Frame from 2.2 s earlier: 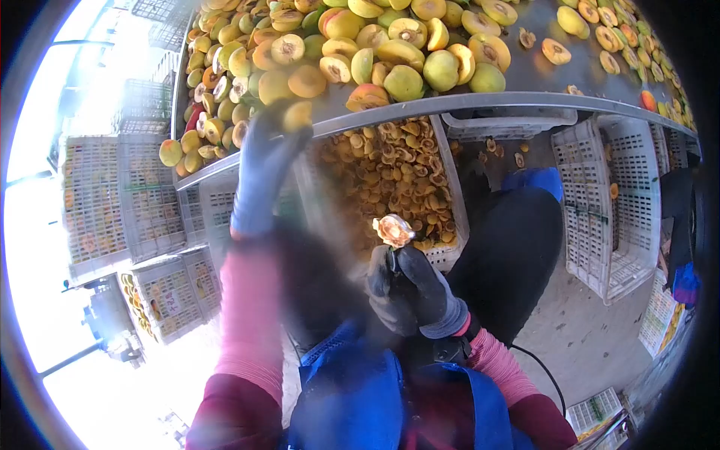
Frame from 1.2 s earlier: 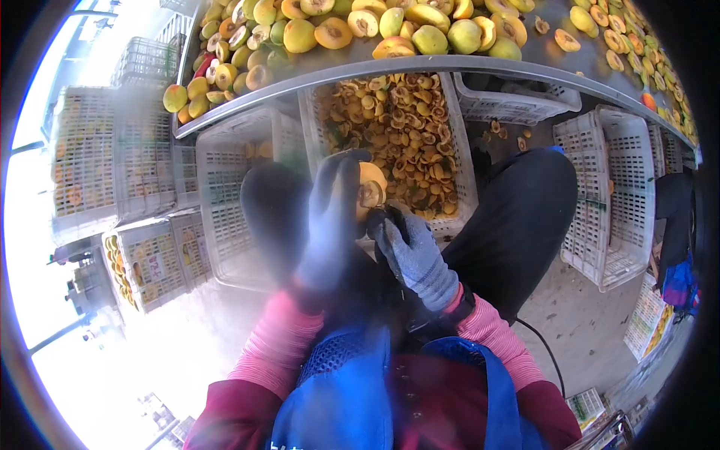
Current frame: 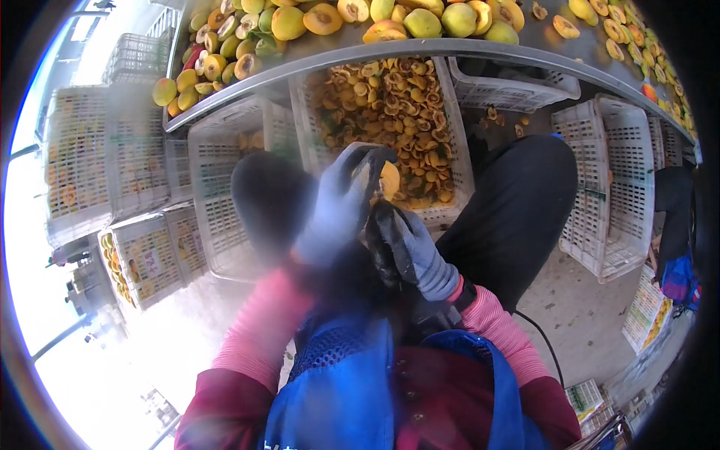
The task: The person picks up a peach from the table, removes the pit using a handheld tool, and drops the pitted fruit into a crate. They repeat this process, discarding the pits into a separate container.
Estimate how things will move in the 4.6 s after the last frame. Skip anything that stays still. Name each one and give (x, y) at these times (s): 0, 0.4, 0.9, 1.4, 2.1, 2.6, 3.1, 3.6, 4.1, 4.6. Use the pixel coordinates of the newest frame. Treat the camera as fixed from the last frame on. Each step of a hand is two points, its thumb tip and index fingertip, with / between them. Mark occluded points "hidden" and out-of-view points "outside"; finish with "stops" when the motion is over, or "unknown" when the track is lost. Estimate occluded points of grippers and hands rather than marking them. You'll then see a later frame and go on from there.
metal pitting tool with dark handle: (377, 207) (371, 210) (362, 196) (396, 159) (395, 156) (385, 179) (390, 197) (391, 198) (388, 207) (391, 199)
yellow peach half: (288, 22) (288, 22) (288, 22) (313, 49) (340, 143) (344, 161) (377, 166) (376, 169) (374, 176) (367, 166)
peach pit with flesh: (372, 185) (365, 186) (356, 173) (397, 143) hidden hidden hidden hidden hidden hidden
peach pit with flesh: hidden hidden hidden hidden (349, 145) (344, 166) (389, 175) (388, 176) hidden hidden
left hand: (378, 174)/(384, 157) (349, 160)/(370, 161) (229, 107)/(204, 93) (311, 50)/(300, 43) (348, 154)/(339, 130) (359, 163)/(347, 142) (371, 161)/(370, 149) (370, 166)/(361, 151) (379, 177)/(366, 162) (378, 169)/(349, 147)
right hand: (384, 213)/(371, 224) (380, 197)/(375, 238) (373, 179)/(359, 213) (393, 161)/(374, 185) (379, 181)/(377, 166) (377, 197)/(383, 181) (382, 213)/(389, 187) (382, 212)/(389, 190) (383, 216)/(379, 204) (379, 203)/(380, 182)

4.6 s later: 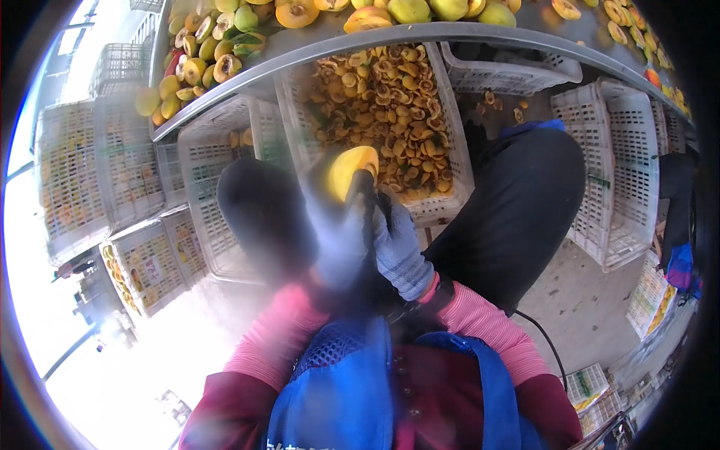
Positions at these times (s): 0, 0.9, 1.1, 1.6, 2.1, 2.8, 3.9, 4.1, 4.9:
metal pitting tool with dark handle: (381, 202) hidden hidden (373, 215) (352, 198) (415, 117) (369, 208) (367, 210) (380, 205)
yellow peach half: (353, 171) (373, 147) (372, 163) (313, 172) hidden hidden hidden hidden hidden
orange peach half: (297, 11) (297, 11) (297, 11) (297, 11) (297, 11) (366, 100) (359, 179) (367, 182) (279, 171)
peach pit with flesh: hidden hidden hidden hidden hidden (359, 95) (358, 186) (361, 184) (373, 179)
left hand: (364, 175)/(332, 151) (382, 143)/(369, 113) (380, 146)/(382, 133) (285, 164)/(302, 146) (256, 176)/(245, 151) (359, 123)/(373, 53) (345, 169)/(345, 152) (353, 177)/(355, 157) (288, 165)/(250, 144)
right hand: (368, 208)/(370, 184) (379, 174)/(357, 197) (380, 183)/(368, 226) (382, 190)/(367, 241) (367, 194)/(358, 240) (405, 138)/(394, 140) (366, 220)/(371, 200) (367, 224)/(355, 226) (393, 189)/(378, 234)

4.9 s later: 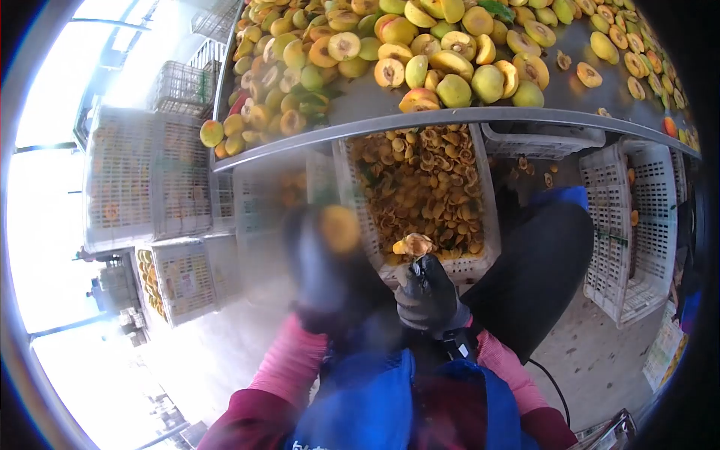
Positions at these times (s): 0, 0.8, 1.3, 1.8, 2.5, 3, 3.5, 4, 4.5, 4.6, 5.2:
metal pitting tool with dark handle: (417, 265) (416, 230) (433, 226) (424, 209) (429, 202) (407, 249) (412, 264) (411, 267) (409, 267) (407, 276) (403, 278)
orange peach half: hidden hidden (359, 101) (397, 91) (399, 200) (400, 225) (414, 241) (416, 243) (409, 241) (412, 246) (243, 232)
peach pit with flesh: (414, 244) (415, 219) (434, 214) (426, 199) hidden hidden hidden hidden hidden hidden hidden
peach pit with flesh: hidden hidden hidden hidden (402, 206) (400, 232) (412, 249) (412, 251) (409, 254) (408, 254) (403, 258)
left hand: (348, 225)/(320, 205) (326, 103)/(306, 86) (327, 105)/(326, 88) (400, 100)/(402, 83) (386, 200)/(385, 171) (378, 214)/(388, 201) (407, 234)/(406, 227) (405, 238)/(406, 224) (410, 235)/(418, 229) (411, 241)/(421, 229) (248, 221)/(234, 208)
right hand: (429, 254)/(413, 289) (415, 231)/(404, 252) (433, 237)/(418, 246) (426, 221)/(411, 232) (414, 217)/(405, 217) (401, 259)/(408, 244) (409, 272)/(407, 265) (411, 274)/(402, 263) (417, 264)/(405, 288) (417, 269)/(403, 299) (415, 270)/(409, 303)

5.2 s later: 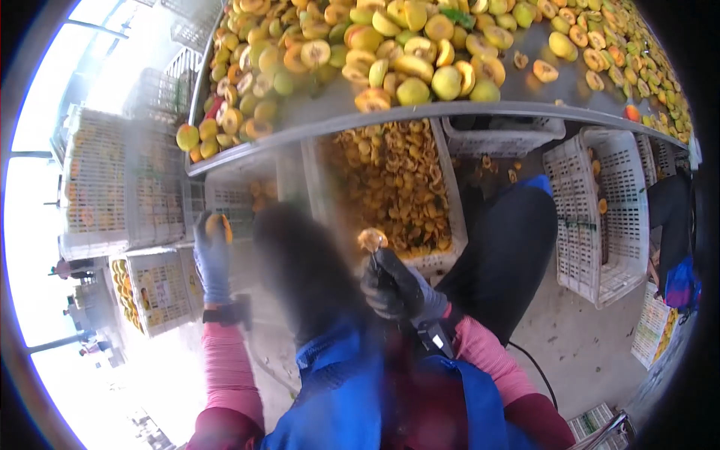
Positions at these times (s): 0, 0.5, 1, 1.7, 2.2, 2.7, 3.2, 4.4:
metal pitting tool with dark handle: (374, 259) (391, 215) (380, 222) (383, 248) (387, 249) (390, 247) (394, 244) (392, 212)
red-blushed peach half: (372, 100) (374, 81) (372, 197) (380, 223) (390, 226) (389, 223) (340, 235) hidden
yellow peach half: hidden hidden (373, 76) (373, 76) (373, 76) (373, 76) (373, 76) (388, 189)
peach pit with flesh: (372, 240) (390, 200) hidden hidden hidden hidden hidden hidden
peach pit with flesh: hidden hidden (375, 204) (381, 230) (386, 229) (390, 227) (395, 226) hidden
left hand: (224, 216)/(210, 205) (383, 85)/(371, 58) (368, 188)/(364, 170) (374, 219)/(372, 198) (381, 216)/(379, 209) (387, 221)/(386, 210) (310, 216)/(326, 213) (374, 168)/(385, 162)
right hand: (385, 251)/(381, 282) (394, 213)/(380, 238) (381, 235)/(377, 222) (379, 259)/(373, 250) (394, 245)/(378, 268) (397, 246)/(386, 278) (401, 239)/(398, 267) (385, 233)/(388, 216)

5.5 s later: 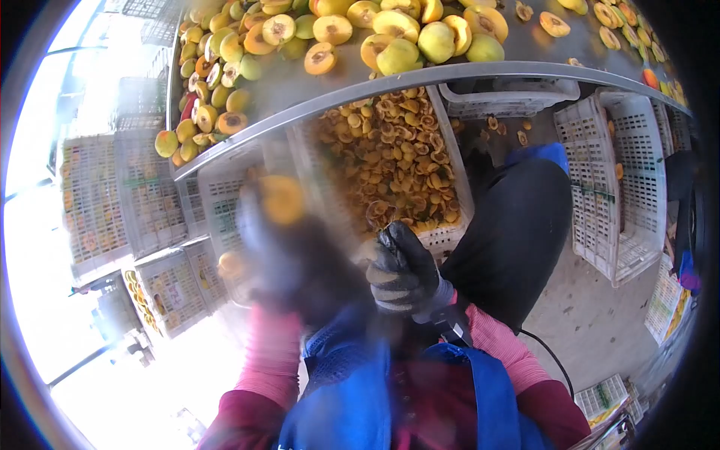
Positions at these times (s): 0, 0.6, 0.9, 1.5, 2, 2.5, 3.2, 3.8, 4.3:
metal pitting tool with dark handle: (385, 236) (393, 187) (391, 186) (385, 230) (378, 253) (366, 220) (389, 179) (389, 203) (384, 242)
small peach half: (321, 58) (336, 44) (383, 156) (377, 205) (380, 221) hidden hidden hidden hidden
pale yellow peach half: (278, 28) (278, 28) (278, 28) (278, 28) (278, 28) (278, 28) (353, 135) (359, 200) (372, 211)
left hand: (274, 200)/(266, 185) (350, 51)/(337, 44) (384, 152)/(383, 140) (360, 190)/(375, 176) (363, 194)/(387, 204) (207, 176)/(192, 171) (364, 126)/(352, 102) (363, 202)/(359, 190) (352, 205)/(360, 185)
right hand: (396, 224)/(390, 260) (399, 194)/(383, 220) (389, 206)/(385, 187) (373, 255)/(376, 226) (390, 240)/(385, 282) (371, 257)/(364, 259) (383, 204)/(376, 189) (384, 221)/(393, 209) (382, 256)/(389, 233)

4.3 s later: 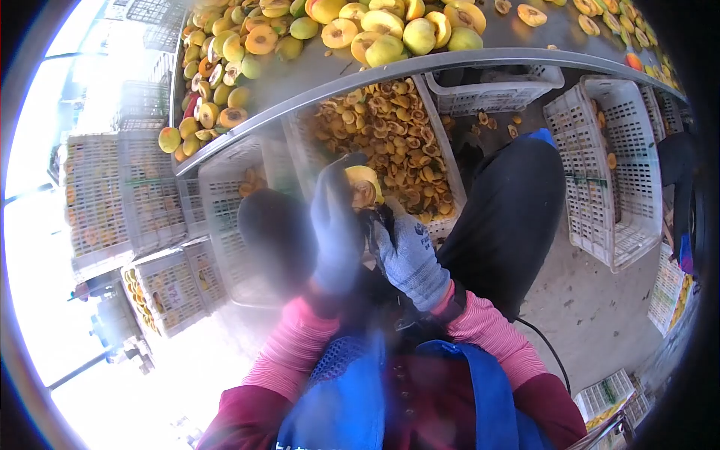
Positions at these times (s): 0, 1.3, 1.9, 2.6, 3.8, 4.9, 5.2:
metal pitting tool with dark handle: (374, 211) (374, 232) (372, 190) (391, 178) (371, 203) (356, 241) (354, 247)
pale yellow peach half: (362, 187) (377, 203) hidden hidden hidden hidden hidden
yellow peach half: hidden hidden hidden (362, 36) (357, 177) (362, 209) (349, 216)
left hand: (342, 177)/(350, 162) (372, 183)/(388, 181) (225, 157)/(209, 150) (364, 41)/(355, 17) (350, 168)/(348, 162) (341, 195)/(354, 198) (349, 207)/(350, 193)
right hand: (371, 225)/(378, 204) (386, 215)/(379, 251) (376, 197)/(363, 227) (394, 182)/(384, 201) (364, 217)/(373, 200) (364, 228)/(365, 262) (363, 233)/(368, 265)

